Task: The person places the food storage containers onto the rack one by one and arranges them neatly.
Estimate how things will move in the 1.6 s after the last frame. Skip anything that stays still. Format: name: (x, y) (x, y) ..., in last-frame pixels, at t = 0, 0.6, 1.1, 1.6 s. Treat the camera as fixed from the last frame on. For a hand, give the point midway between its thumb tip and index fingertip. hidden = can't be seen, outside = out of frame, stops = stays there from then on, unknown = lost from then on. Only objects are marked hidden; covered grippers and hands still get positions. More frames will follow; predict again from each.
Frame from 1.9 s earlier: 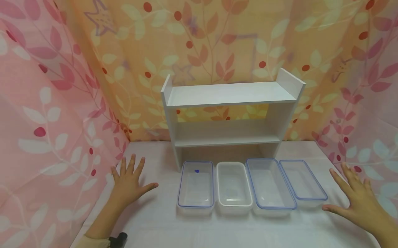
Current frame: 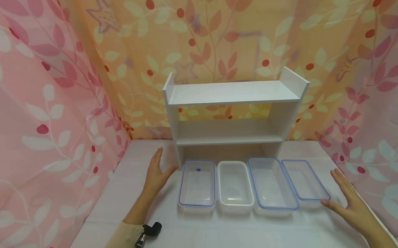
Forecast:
left hand: (168, 157) (174, 156) (177, 155) (178, 154)
right hand: (328, 188) (326, 189) (322, 192) (318, 195)

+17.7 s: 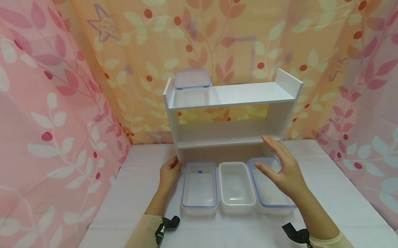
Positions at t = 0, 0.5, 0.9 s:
right hand: (260, 154) (268, 168) (272, 174)

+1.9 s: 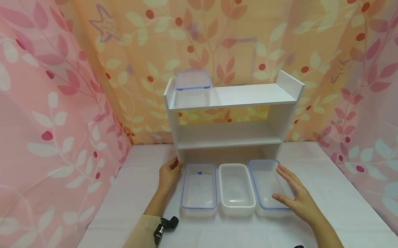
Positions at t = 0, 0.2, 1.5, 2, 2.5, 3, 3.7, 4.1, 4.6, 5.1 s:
large clear container with blue-rimmed lid: (271, 187) (271, 187) (271, 187) (271, 187) (271, 187) (273, 187) (273, 187) (274, 186) (277, 184) (279, 182)
right hand: (276, 184) (277, 186) (281, 198) (282, 199) (282, 199) (282, 199) (283, 198) (284, 197) (289, 196) (291, 194)

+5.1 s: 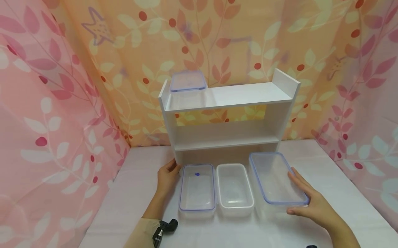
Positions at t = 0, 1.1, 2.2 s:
large clear container with blue-rimmed lid: (277, 181) (283, 169) (298, 146)
right hand: (290, 194) (297, 183) (320, 161)

